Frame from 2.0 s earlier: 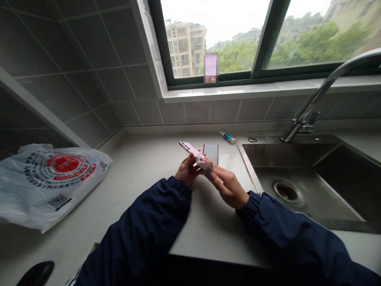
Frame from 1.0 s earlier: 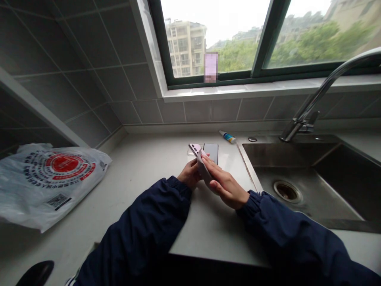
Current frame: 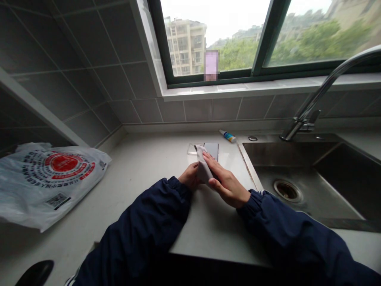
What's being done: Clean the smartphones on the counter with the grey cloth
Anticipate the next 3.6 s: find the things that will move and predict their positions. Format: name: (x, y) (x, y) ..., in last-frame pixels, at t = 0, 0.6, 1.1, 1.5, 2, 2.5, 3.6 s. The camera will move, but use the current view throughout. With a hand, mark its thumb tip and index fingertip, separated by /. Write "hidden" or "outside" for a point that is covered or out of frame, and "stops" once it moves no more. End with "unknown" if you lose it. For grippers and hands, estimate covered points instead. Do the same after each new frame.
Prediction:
lilac smartphone: (201, 160) (199, 157) (215, 179) (212, 172) (201, 159) (197, 155) (202, 159)
grey cloth: (204, 168) (205, 173) (215, 165) (217, 170) (210, 164) (207, 164) (205, 170)
left hand: (205, 162)/(212, 159) (199, 156)/(207, 154) (214, 178)/(220, 180) (213, 174)/(221, 176) (205, 161)/(210, 157) (200, 156)/(204, 151) (208, 164)/(211, 160)
right hand: (208, 183)/(202, 155) (208, 181)/(200, 157) (216, 170)/(215, 145) (213, 168)/(212, 148) (211, 168)/(205, 156) (209, 177)/(201, 157) (209, 188)/(201, 156)

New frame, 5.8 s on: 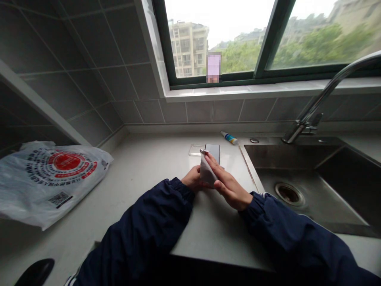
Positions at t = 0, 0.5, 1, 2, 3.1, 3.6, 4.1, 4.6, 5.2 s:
lilac smartphone: hidden hidden (199, 157) (213, 176) (216, 187) (215, 186) (214, 181) (213, 176) (212, 175)
grey cloth: (207, 171) (207, 172) (209, 173) (209, 170) (219, 173) (217, 171) (220, 172) (219, 170) (217, 166)
right hand: (214, 185)/(205, 157) (214, 183)/(204, 158) (215, 185)/(202, 159) (215, 181)/(210, 152) (226, 166)/(217, 160) (226, 160)/(218, 159) (221, 157)/(217, 155) (218, 160)/(214, 160) (214, 162)/(209, 160)

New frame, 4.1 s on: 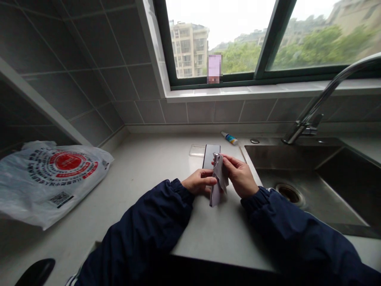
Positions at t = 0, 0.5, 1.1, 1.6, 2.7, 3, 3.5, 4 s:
lilac smartphone: (215, 181) (214, 176) (213, 175) (215, 180) (206, 163) (208, 163) (207, 162) (202, 158)
grey cloth: (221, 172) (220, 170) (217, 166) (216, 161) (212, 172) (212, 175) (213, 166) (209, 162)
left hand: (215, 181)/(222, 178) (215, 179)/(220, 169) (214, 177)/(218, 168) (217, 180)/(219, 171) (203, 162)/(213, 160) (203, 161)/(212, 162) (210, 166)/(211, 160) (206, 162)/(207, 156)
right hand: (222, 157)/(217, 155) (219, 160)/(214, 160) (215, 163)/(210, 160) (216, 162)/(214, 152) (214, 172)/(206, 169) (216, 168)/(211, 164) (213, 167)/(218, 163) (212, 167)/(213, 161)

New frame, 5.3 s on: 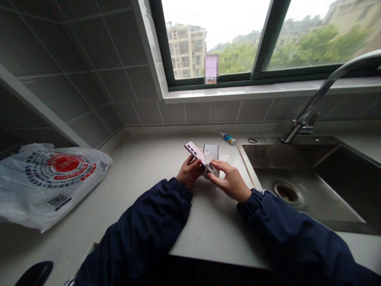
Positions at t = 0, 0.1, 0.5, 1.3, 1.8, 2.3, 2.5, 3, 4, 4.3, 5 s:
lilac smartphone: (198, 156) (195, 156) (186, 156) (193, 159) (197, 160) (200, 159) (197, 159) (199, 160) (197, 158) stops
grey cloth: (209, 165) (208, 164) (205, 168) (214, 169) (211, 174) (209, 177) (213, 176) stops
left hand: (202, 160)/(201, 153) (197, 155)/(200, 152) (183, 146)/(187, 153) (193, 153)/(191, 148) (196, 156)/(188, 148) (198, 160)/(190, 147) (199, 161)/(188, 145) (204, 171)/(194, 148) (203, 173)/(196, 149) stops
right hand: (208, 174)/(206, 163) (212, 174)/(204, 165) (216, 171)/(209, 167) (218, 163)/(217, 165) (212, 170)/(211, 171) (211, 173)/(209, 174) (214, 169)/(213, 171) (215, 165)/(215, 166) (213, 164)/(211, 168) (212, 166)/(209, 170) (213, 166)/(210, 165)

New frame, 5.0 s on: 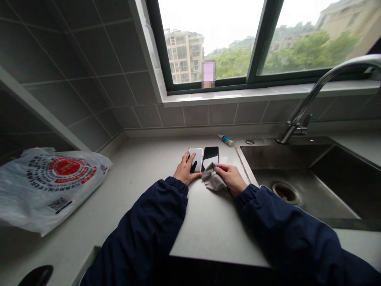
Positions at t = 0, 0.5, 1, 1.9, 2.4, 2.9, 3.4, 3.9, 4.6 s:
large black smartphone: (210, 157) (211, 155) (197, 159) (200, 165) (203, 168) (206, 175) stops
grey cloth: (213, 178) (213, 176) (207, 181) (229, 160) (207, 170) stops
left hand: (202, 174)/(195, 153) (201, 172)/(195, 151) (187, 153)/(203, 153) (189, 156)/(207, 157) (193, 158)/(211, 159) (199, 160)/(214, 162) (202, 161)/(214, 162) (204, 162)/(211, 159) (201, 167)/(203, 163)
right hand: (211, 167)/(209, 167) (212, 165)/(210, 165) (206, 173)/(201, 172) (242, 148)/(236, 151) (213, 171)/(207, 169) (208, 174)/(205, 157) (210, 172)/(205, 170) (208, 177)/(199, 169) (209, 175)/(203, 166)

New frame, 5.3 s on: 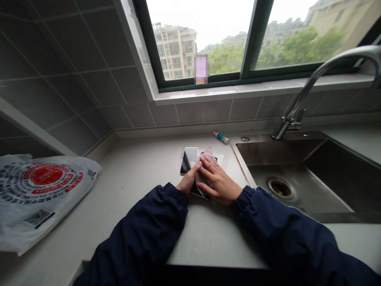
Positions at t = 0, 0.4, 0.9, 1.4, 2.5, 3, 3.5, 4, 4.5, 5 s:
large black smartphone: (204, 177) (204, 178) (205, 181) (203, 172) (203, 179) (203, 177) (203, 180) (202, 177) (201, 171) (199, 170)
grey cloth: (203, 174) (207, 169) (206, 172) (205, 172) (206, 172) (205, 170) (206, 172) (204, 171) (199, 174) (195, 182)
left hand: (202, 161)/(212, 159) (201, 159)/(212, 158) (194, 158)/(214, 159) (185, 157)/(211, 162) (191, 158)/(215, 161) (191, 157)/(212, 158) (195, 158)/(214, 159) (188, 158)/(211, 157) (179, 157)/(211, 163) (177, 156)/(208, 162)
right hand: (199, 184)/(195, 165) (202, 177)/(202, 158) (202, 176)/(200, 156) (192, 199)/(188, 171) (203, 173)/(203, 153) (203, 173)/(203, 154) (203, 174)/(203, 153) (199, 180)/(198, 160) (193, 197)/(186, 173) (193, 208)/(182, 182)

